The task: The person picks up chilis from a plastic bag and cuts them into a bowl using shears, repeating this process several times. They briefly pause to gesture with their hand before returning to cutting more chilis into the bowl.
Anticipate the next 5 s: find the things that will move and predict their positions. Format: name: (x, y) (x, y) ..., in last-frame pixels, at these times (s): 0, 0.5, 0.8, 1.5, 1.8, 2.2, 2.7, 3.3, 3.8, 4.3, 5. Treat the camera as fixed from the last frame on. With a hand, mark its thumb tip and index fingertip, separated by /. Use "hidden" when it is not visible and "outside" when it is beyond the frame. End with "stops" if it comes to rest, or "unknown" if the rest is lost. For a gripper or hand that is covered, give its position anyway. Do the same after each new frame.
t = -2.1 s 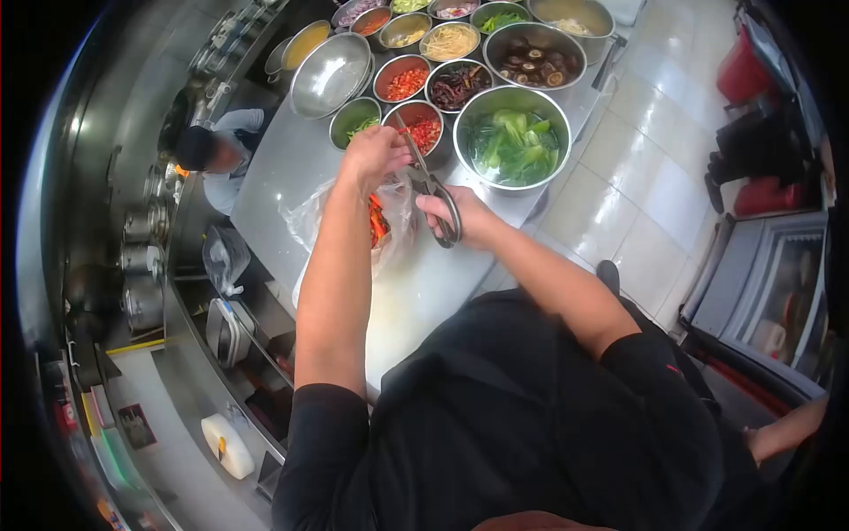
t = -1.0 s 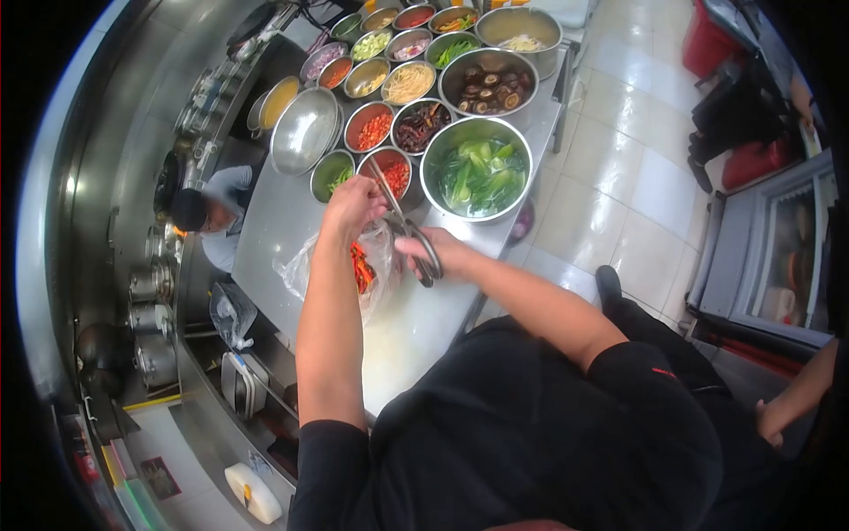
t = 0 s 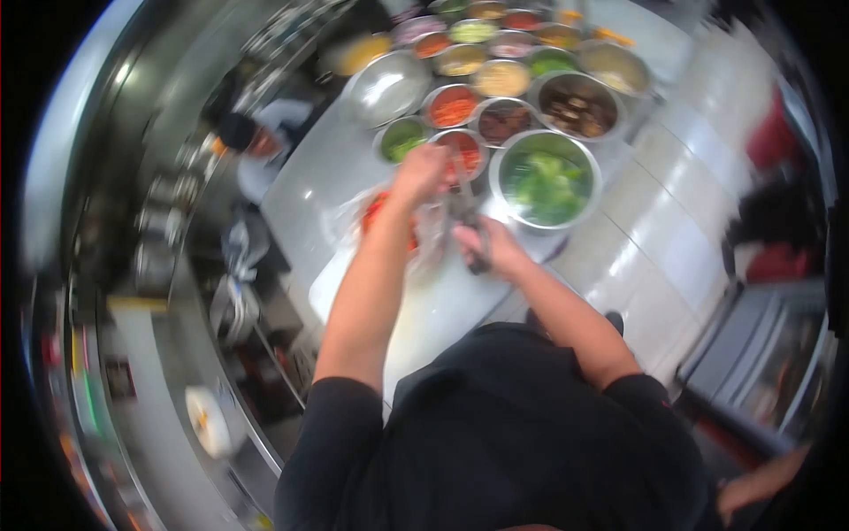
metal kitchen shears: (466, 212) (467, 226) (461, 228) (459, 235) (460, 227) (451, 220) (469, 221) (456, 242) (450, 254) stops
left hand: (448, 151)/(447, 164) (292, 327)/(281, 322) (354, 269)/(353, 261) (377, 236)/(375, 235) (369, 250)/(365, 249) (388, 171)/(399, 172) (372, 213)/(374, 226) (365, 236)/(367, 244) (378, 239)/(379, 231) (391, 239)/(387, 237) (392, 243)/(388, 244)
right hand: (455, 231)/(459, 232) (449, 247)/(457, 232) (443, 246)/(454, 234) (438, 253)/(455, 238) (441, 249)/(456, 234) (434, 233)/(439, 225) (454, 238)/(461, 229) (440, 265)/(451, 247) (435, 280)/(443, 260) (439, 277)/(455, 263) (439, 277)/(452, 268)

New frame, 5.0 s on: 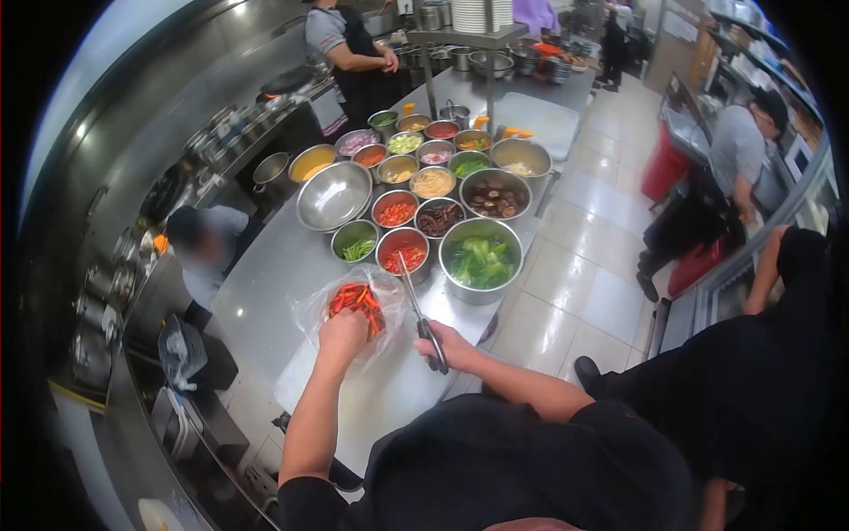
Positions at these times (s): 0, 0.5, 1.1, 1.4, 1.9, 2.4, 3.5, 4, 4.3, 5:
metal kitchen shears: (422, 323) (424, 320) (414, 296) (419, 288) (418, 288) (417, 288) (417, 287) (416, 291) (423, 297) (417, 305)
left hand: (363, 325)/(358, 326) (342, 315)/(345, 326) (379, 258)/(387, 260) (390, 253)/(396, 254) (391, 251)/(395, 254) (393, 249)/(396, 254) (397, 254)/(399, 258) (393, 246)/(396, 255) (273, 321)/(270, 321) (338, 344)/(338, 335)
right hand: (413, 343)/(419, 339) (417, 339)/(417, 329) (410, 309)/(408, 315) (413, 298)/(411, 308) (412, 297)/(411, 310) (413, 299)/(413, 311) (412, 297)/(413, 309) (409, 306)/(416, 312) (409, 316)/(417, 312) (404, 324)/(412, 312)

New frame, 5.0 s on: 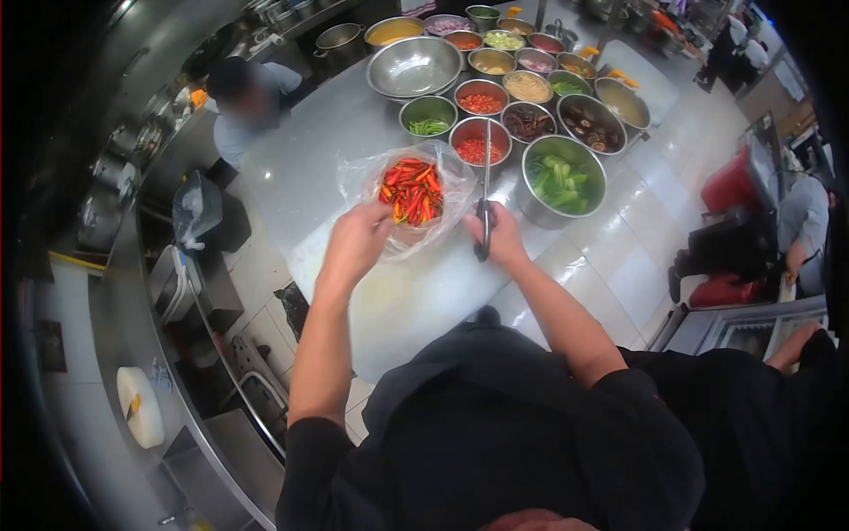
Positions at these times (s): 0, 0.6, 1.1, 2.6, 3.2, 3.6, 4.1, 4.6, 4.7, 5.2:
metal kitchen shears: (484, 203) (488, 206) (491, 202) (480, 205) (486, 208) (495, 207) (447, 294) (472, 291) (480, 275) (516, 211)
red chili pepper: hidden hidden hidden hidden (469, 136) (369, 222) (343, 256) (352, 254) (350, 242) (445, 160)
left hand: (388, 220)/(390, 210) (406, 212)/(398, 212) (398, 207)/(390, 208) unknown
right hand: (465, 219)/(475, 210) (478, 221)/(478, 212) (481, 217)/(482, 215) (464, 224)/(473, 213) (474, 226)/(480, 216) (477, 242)/(491, 202) (451, 333)/(467, 297) (461, 329)/(479, 296) (467, 312)/(484, 282) (513, 220)/(501, 222)

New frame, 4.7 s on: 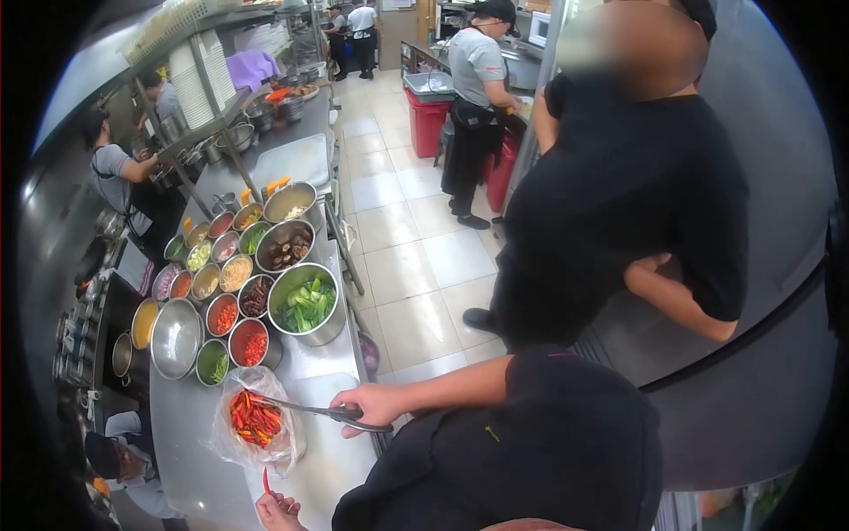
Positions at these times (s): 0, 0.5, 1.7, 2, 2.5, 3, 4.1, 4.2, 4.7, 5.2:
metal kitchen shears: (326, 412) (301, 355) (329, 82) (332, 64) (336, 41) (324, 47) (273, 129) (285, 103) (316, 27) (247, 62)
red chili pepper: (265, 481) (234, 383) (225, 401) (224, 423) (234, 432) (244, 446) (236, 430) (233, 425) (235, 426) (241, 449)
left hand: (269, 498)/(275, 493) (230, 399)/(239, 402) (217, 410)/(225, 407) (218, 436)/(229, 436) (232, 447)/(241, 446) (247, 461)/(253, 460) (238, 440)/(241, 439) (236, 435)/(239, 434) (244, 440)/(242, 439) (248, 462)/(249, 462)
right hand: (347, 436)/(337, 411) (304, 363)/(304, 371) (312, 89)/(301, 85) outside/(330, 3) (339, 1)/(329, 7) (319, 7)/(314, 29) (280, 168)/(283, 124) (288, 143)/(295, 93) (290, 44)/(302, 18) (237, 89)/(247, 49)

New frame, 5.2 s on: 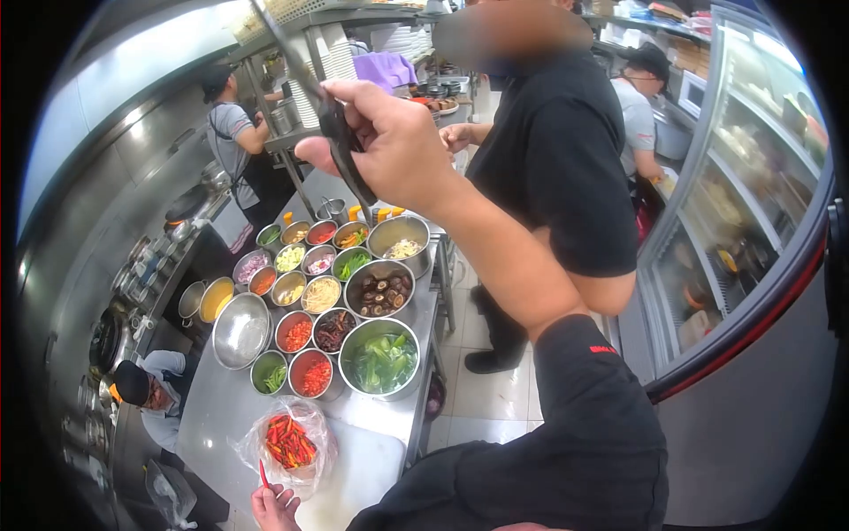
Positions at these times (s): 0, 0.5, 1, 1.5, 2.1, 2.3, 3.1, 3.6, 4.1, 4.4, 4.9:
metal kitchen shears: (325, 113) (326, 145) (307, 319) (335, 458) (328, 430) (322, 416) (330, 412) stops
red chili pepper: (263, 474) (265, 486) (243, 456) (254, 460) (287, 399) (284, 382) (298, 382) (300, 383) stops
left hand: (264, 489)/(265, 485) (265, 500)/(267, 498) (241, 472)/(248, 472) (250, 474)/(258, 476) (276, 404)/(284, 403) (272, 387)/(280, 384) (287, 382)/(298, 383) (292, 384)/(301, 384) (297, 381)/(303, 381) stops
right hand: (306, 156)/(326, 91) (309, 166)/(331, 106) (291, 362)/(290, 307) (337, 483)/(338, 468) (330, 437)/(326, 452) (325, 421)/(320, 436) (327, 420)/(328, 430) stops

